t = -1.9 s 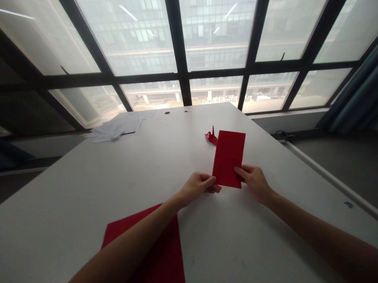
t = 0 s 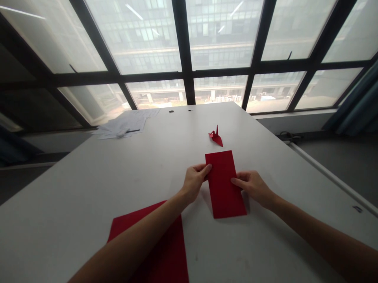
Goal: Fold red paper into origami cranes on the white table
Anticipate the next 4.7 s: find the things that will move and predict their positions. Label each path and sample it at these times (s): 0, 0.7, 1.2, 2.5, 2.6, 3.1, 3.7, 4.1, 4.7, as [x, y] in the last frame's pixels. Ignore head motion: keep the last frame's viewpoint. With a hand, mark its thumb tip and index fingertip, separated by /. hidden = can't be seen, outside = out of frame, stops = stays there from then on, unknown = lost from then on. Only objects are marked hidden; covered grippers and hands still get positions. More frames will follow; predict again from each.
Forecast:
red paper sheet with creases: [225, 184] [226, 191] [230, 174] [230, 170] [226, 174] [227, 183] [229, 177] [231, 170] [232, 180]
left hand: [214, 164]/[217, 165] [204, 159]/[211, 166] [220, 172]/[224, 179] [211, 163]/[220, 164] [215, 166]/[220, 167] [216, 168]/[224, 166] [219, 175]/[225, 164] [212, 171]/[214, 158] [210, 168]/[210, 165]
right hand: [231, 178]/[226, 179] [230, 182]/[228, 187] [237, 169]/[234, 172] [238, 167]/[235, 168] [235, 172]/[230, 173] [235, 174]/[230, 169] [238, 171]/[233, 168] [249, 159]/[250, 159] [250, 159]/[248, 160]

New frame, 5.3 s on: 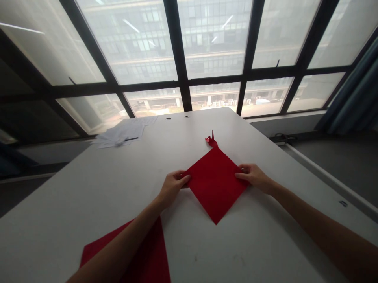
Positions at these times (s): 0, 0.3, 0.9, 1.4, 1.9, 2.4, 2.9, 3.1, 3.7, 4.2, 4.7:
red paper sheet with creases: [216, 182] [215, 180] [216, 179] [217, 179] [219, 188] [215, 194] [216, 194] [216, 194] [215, 193] [215, 189] [220, 210]
left hand: [193, 174]/[193, 173] [192, 173]/[192, 173] [192, 174]/[193, 173] [192, 174]/[191, 169] [195, 180]/[200, 173] [202, 187]/[206, 183] [203, 186]/[206, 187] [204, 187]/[208, 188] [203, 187]/[209, 188] [201, 183]/[207, 182] [205, 191]/[211, 191]
right hand: [234, 174]/[233, 173] [236, 173]/[232, 170] [237, 172]/[233, 171] [238, 170]/[234, 168] [239, 172]/[233, 164] [226, 193]/[220, 187] [226, 188]/[225, 191] [227, 188]/[222, 189] [225, 190]/[226, 194] [227, 183]/[221, 180] [226, 190]/[216, 187]

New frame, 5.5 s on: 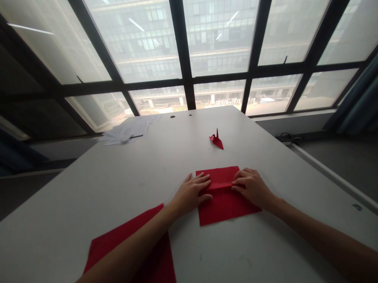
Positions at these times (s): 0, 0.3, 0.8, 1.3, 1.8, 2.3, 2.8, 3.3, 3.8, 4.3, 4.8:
red paper sheet with creases: [224, 193] [224, 194] [226, 208] [220, 197] [219, 197] [219, 194] [218, 196] stops
left hand: [211, 196]/[215, 181] [212, 192]/[215, 189] [216, 202]/[227, 190] [210, 195]/[215, 187] [208, 190]/[212, 186] [207, 182]/[209, 184] [207, 187]/[209, 190] [206, 180]/[208, 183] [209, 188]/[211, 186] [211, 188]/[212, 190] [212, 194]/[215, 194]
right hand: [232, 186]/[233, 188] [234, 182]/[233, 186] [230, 185]/[226, 189] [229, 200]/[225, 184] [229, 197]/[226, 189] [229, 187]/[228, 189] [231, 190]/[228, 193] [233, 184]/[232, 188] [233, 185]/[233, 189] [233, 185]/[232, 188] [233, 187]/[230, 192]

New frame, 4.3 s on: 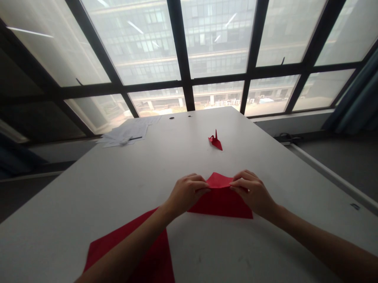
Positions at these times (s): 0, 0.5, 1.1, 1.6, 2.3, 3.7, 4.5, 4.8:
red paper sheet with creases: [220, 196] [220, 198] [223, 205] [218, 184] [222, 186] [222, 183] [221, 206] [221, 200]
left hand: [210, 189]/[211, 191] [211, 194]/[214, 195] [215, 202]/[219, 203] [208, 185]/[210, 186] [207, 185]/[210, 187] [207, 183]/[209, 184] [216, 197]/[213, 197] [214, 186]/[211, 177]
right hand: [232, 185]/[230, 188] [232, 188]/[229, 192] [232, 189]/[228, 191] [231, 181]/[223, 180] [231, 181]/[224, 176] [236, 176]/[234, 176] [226, 186]/[224, 180] [229, 183]/[228, 188]

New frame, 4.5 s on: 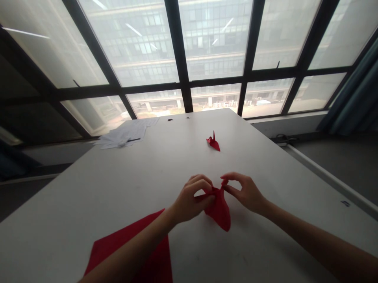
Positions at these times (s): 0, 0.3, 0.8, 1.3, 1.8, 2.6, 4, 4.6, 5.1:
red paper sheet with creases: [219, 206] [219, 200] [220, 210] [223, 219] [222, 224] [217, 202] [220, 206] stops
left hand: [213, 196]/[211, 197] [212, 186]/[208, 178] [217, 193]/[220, 192] [223, 204]/[224, 202] [222, 201]/[221, 205] [213, 187]/[213, 187] [214, 189]/[214, 194] [210, 187]/[215, 193] [207, 183]/[215, 189]
right hand: [223, 186]/[221, 180] [227, 183]/[226, 188] [221, 197]/[221, 190] [221, 192]/[225, 196] [219, 194]/[225, 199] [225, 191]/[225, 188] [227, 190]/[228, 192] stops

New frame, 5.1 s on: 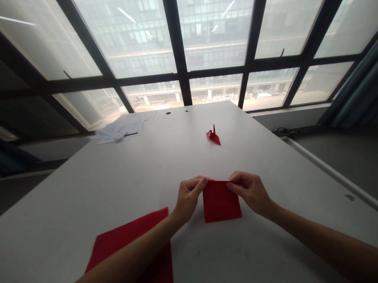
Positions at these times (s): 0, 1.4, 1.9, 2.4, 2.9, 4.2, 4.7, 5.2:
red paper sheet with creases: [221, 201] [224, 205] [226, 201] [227, 201] [226, 201] [223, 192] [224, 197] [226, 201]
left hand: [207, 178]/[215, 184] [216, 185]/[219, 188] [217, 184]/[219, 195] [220, 187]/[223, 190] [220, 189]/[220, 190] [221, 195]/[226, 189] [224, 194]/[227, 195] [226, 196]/[227, 202]
right hand: [228, 184]/[230, 187] [228, 187]/[227, 192] [228, 183]/[228, 188] [227, 183]/[229, 187] [225, 180]/[224, 185] [226, 192]/[227, 189] stops

